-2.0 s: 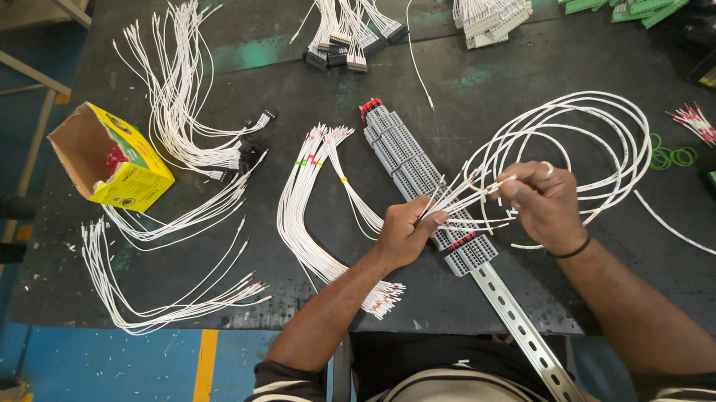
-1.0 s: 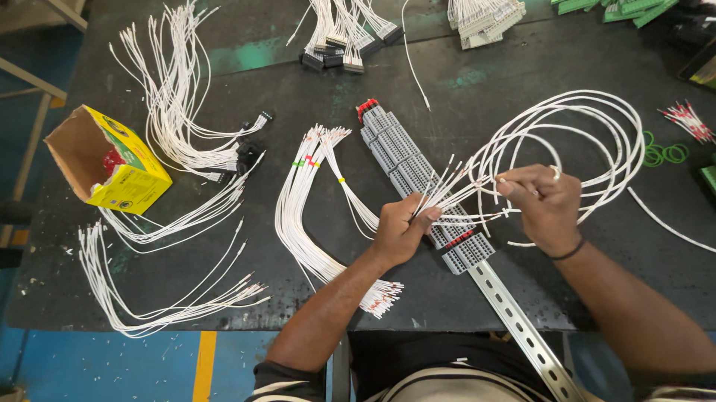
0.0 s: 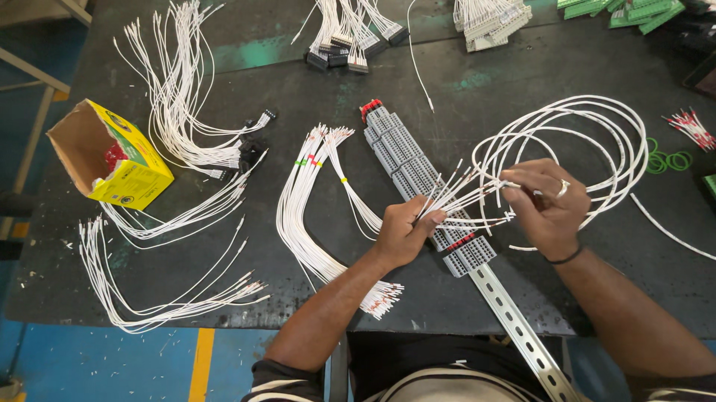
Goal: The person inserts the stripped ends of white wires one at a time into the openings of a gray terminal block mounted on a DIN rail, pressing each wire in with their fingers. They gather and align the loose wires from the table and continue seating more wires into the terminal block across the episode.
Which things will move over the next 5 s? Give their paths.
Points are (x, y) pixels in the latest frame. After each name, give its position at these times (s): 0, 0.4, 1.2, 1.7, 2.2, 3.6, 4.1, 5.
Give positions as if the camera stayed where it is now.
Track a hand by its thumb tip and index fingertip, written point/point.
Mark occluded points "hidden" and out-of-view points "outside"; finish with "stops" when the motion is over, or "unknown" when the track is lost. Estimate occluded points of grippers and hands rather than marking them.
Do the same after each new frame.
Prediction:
right hand: (507, 185)/(509, 176) (482, 207)/(483, 196) (509, 186)/(498, 179) (511, 196)/(513, 190) (509, 192)/(505, 184) (480, 210)/(476, 207) (512, 178)/(507, 159) (510, 187)/(524, 180)

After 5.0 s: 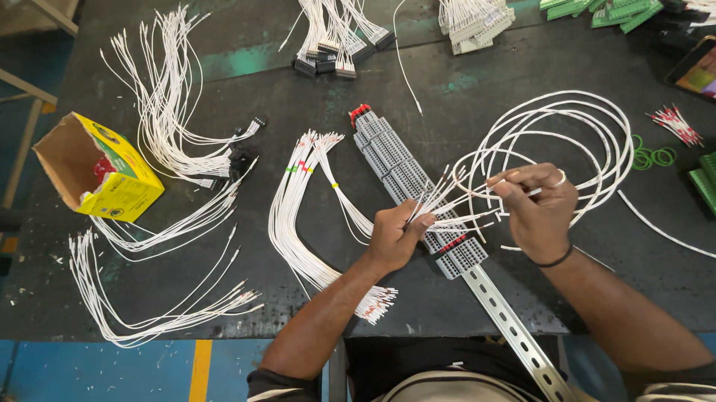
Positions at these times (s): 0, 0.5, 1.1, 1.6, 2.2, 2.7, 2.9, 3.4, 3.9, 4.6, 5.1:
right hand: (500, 187)/(514, 179) (500, 188)/(513, 182) (476, 199)/(475, 192) (469, 207)/(467, 203) (501, 197)/(486, 197) (506, 188)/(501, 193) (507, 189)/(501, 191) (499, 180)/(497, 162) (506, 180)/(501, 173) (499, 194)/(495, 192) (493, 203)/(486, 177)

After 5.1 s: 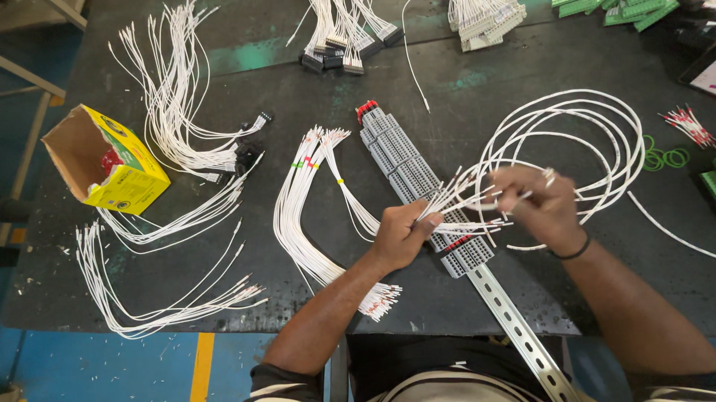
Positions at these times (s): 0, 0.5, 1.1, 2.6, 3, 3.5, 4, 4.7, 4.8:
right hand: (500, 202)/(493, 176) (504, 181)/(498, 163) (509, 180)/(502, 174) (483, 213)/(479, 205) (526, 181)/(503, 171) (514, 177)/(508, 179) (513, 183)/(507, 176) (526, 177)/(498, 171) (517, 181)/(499, 164)

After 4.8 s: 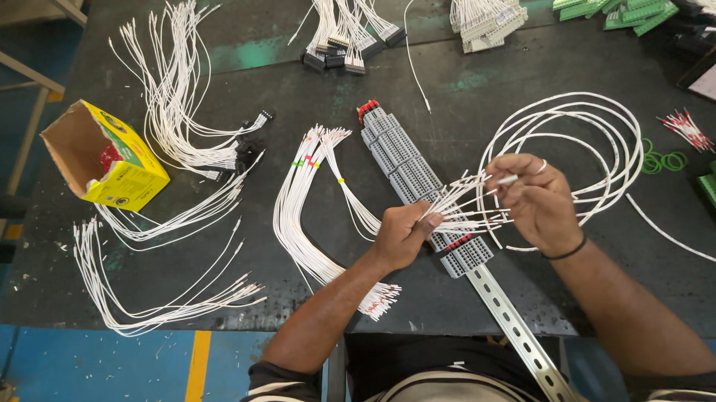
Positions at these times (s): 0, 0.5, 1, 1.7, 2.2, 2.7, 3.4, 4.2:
right hand: (516, 183)/(499, 166) (515, 182)/(510, 176) (503, 186)/(500, 177) (507, 185)/(513, 176) (509, 185)/(512, 178) (496, 200)/(492, 177) (521, 191)/(475, 197) (524, 189)/(521, 186)

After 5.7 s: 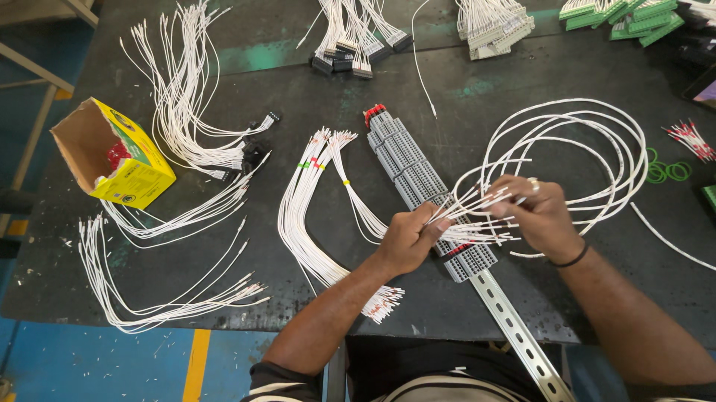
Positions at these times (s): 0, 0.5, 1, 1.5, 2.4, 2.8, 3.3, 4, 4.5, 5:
right hand: (492, 212)/(486, 201) (519, 184)/(510, 178) (516, 186)/(515, 175) (517, 188)/(529, 173) (483, 210)/(487, 196) (474, 222)/(471, 215) (496, 202)/(486, 184) (528, 197)/(528, 189) (513, 198)/(510, 189) (517, 194)/(509, 192)

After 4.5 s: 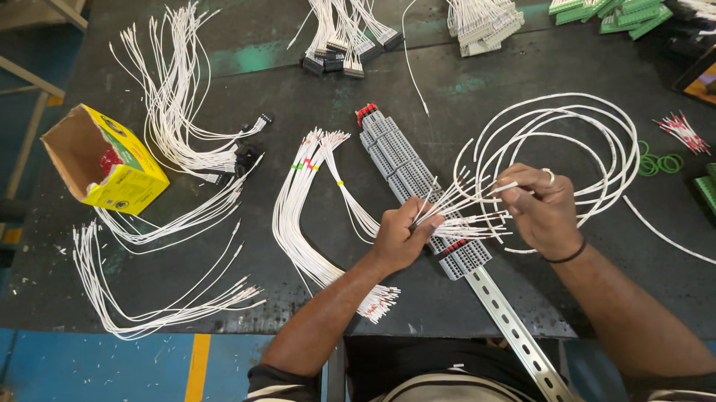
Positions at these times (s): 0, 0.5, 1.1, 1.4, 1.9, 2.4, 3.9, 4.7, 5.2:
right hand: (507, 193)/(504, 185) (511, 190)/(503, 188) (509, 182)/(505, 174) (510, 187)/(509, 180) (504, 190)/(514, 176) (509, 192)/(519, 178) (491, 214)/(480, 212) (503, 186)/(500, 182) (513, 185)/(512, 179)

